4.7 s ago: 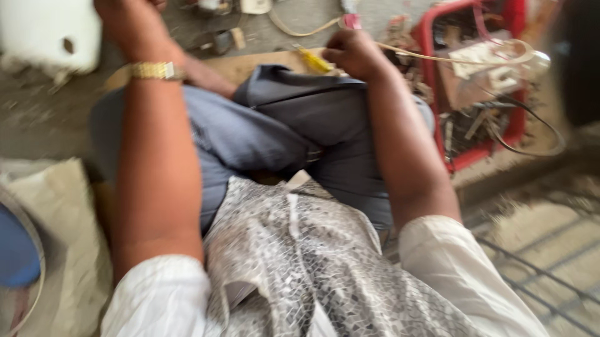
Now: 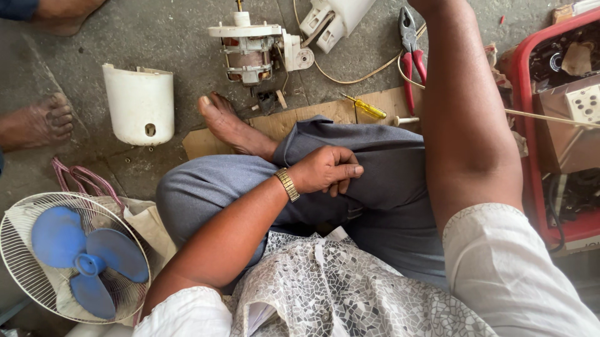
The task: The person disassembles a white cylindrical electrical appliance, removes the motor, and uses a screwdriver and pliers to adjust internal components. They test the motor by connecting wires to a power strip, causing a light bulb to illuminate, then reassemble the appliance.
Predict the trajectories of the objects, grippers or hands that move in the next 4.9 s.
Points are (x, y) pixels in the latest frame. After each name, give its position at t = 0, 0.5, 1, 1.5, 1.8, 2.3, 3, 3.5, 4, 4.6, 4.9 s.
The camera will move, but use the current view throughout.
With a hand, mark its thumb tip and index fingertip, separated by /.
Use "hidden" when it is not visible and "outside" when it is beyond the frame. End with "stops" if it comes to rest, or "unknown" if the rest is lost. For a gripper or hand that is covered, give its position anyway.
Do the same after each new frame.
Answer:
left hand: (360, 168)/(355, 176) (361, 169)/(355, 178) (360, 167)/(354, 176) (361, 172)/(354, 179) (362, 171)/(358, 173) (322, 137)/(319, 127) (322, 148)/(321, 135) stops

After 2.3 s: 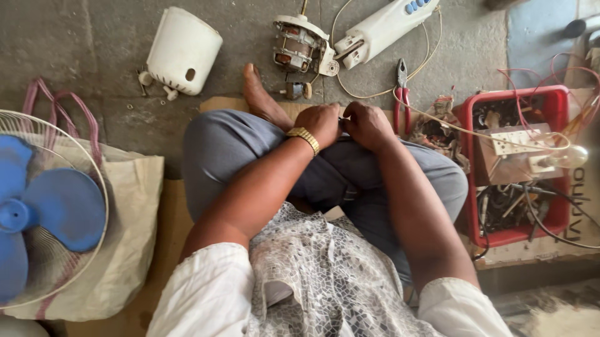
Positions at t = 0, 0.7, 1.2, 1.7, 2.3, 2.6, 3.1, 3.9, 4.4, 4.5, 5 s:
left hand: (336, 124)/(334, 116) (335, 132)/(334, 122) (335, 132)/(333, 124) (334, 131)/(333, 125) (334, 130)/(334, 123) (334, 129)/(334, 122) (335, 131)/(334, 123) (334, 133)/(333, 125) (334, 132)/(334, 123) (335, 132)/(334, 123) (338, 124)/(320, 96)

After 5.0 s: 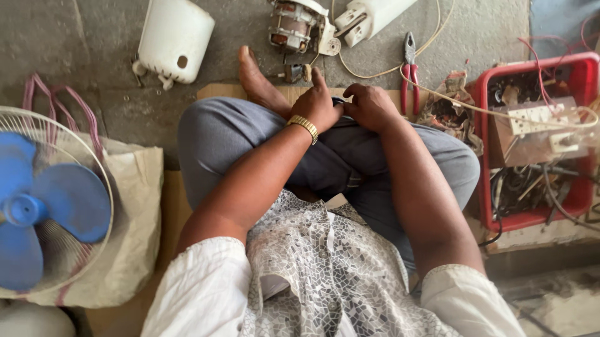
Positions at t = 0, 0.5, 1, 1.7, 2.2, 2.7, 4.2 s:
left hand: (341, 105)/(320, 76) (366, 119)/(361, 115) (359, 132)/(365, 138) (357, 135)/(361, 142) (355, 135)/(358, 143) (349, 140)/(351, 143) (349, 133)/(351, 136)
right hand: (344, 106)/(346, 94) (355, 108)/(351, 89) (359, 113)/(353, 89) (358, 114)/(351, 91) (354, 117)/(348, 94) (353, 90)/(357, 73) outside

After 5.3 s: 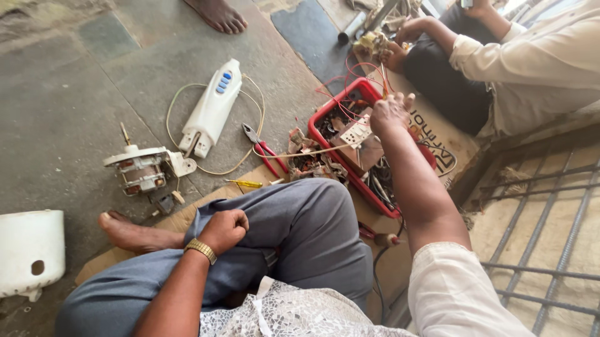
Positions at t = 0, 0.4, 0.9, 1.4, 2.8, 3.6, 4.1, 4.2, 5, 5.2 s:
fan motor with white vented plate: (142, 172) (142, 172) (142, 172) (142, 160) (158, 155) (156, 156) (158, 155) (157, 155) (159, 157) (163, 160)
cream power cord with plug: (314, 153) (313, 147) (302, 160) (296, 134) stops
left hand: (241, 228)/(245, 228) (242, 226)/(245, 225) (236, 202)/(237, 200) (141, 134)/(75, 139) (177, 181)/(128, 139) (174, 182)/(128, 139) (174, 185)/(129, 136) (173, 186)/(129, 137) (171, 171)/(142, 139) (171, 167)/(158, 144)
right hand: (377, 112)/(379, 109) (382, 97)/(387, 103) (312, 100)/(325, 80) (224, 132)/(231, 119) (166, 151)/(158, 135) (165, 148)/(166, 138) (159, 145)/(177, 139) (158, 150)/(170, 136) (171, 152)/(166, 137) (176, 157)/(166, 143)

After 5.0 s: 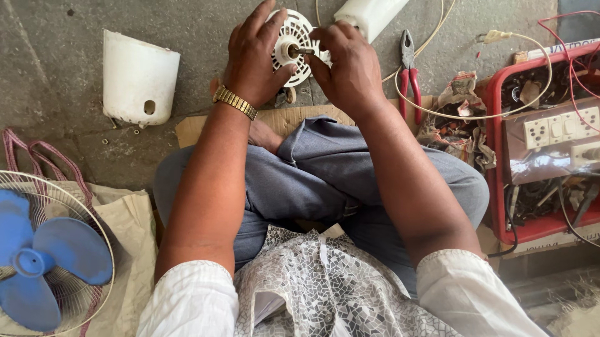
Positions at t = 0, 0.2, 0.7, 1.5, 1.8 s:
left hand: (293, 69)/(280, 13) (296, 64)/(295, 29) (292, 93)/(299, 22) (285, 86)/(291, 7) (286, 83)/(293, 3)
right hand: (309, 58)/(313, 35) (311, 66)/(308, 41) (297, 66)/(307, 61) (298, 64)/(313, 59) (301, 56)/(314, 61)

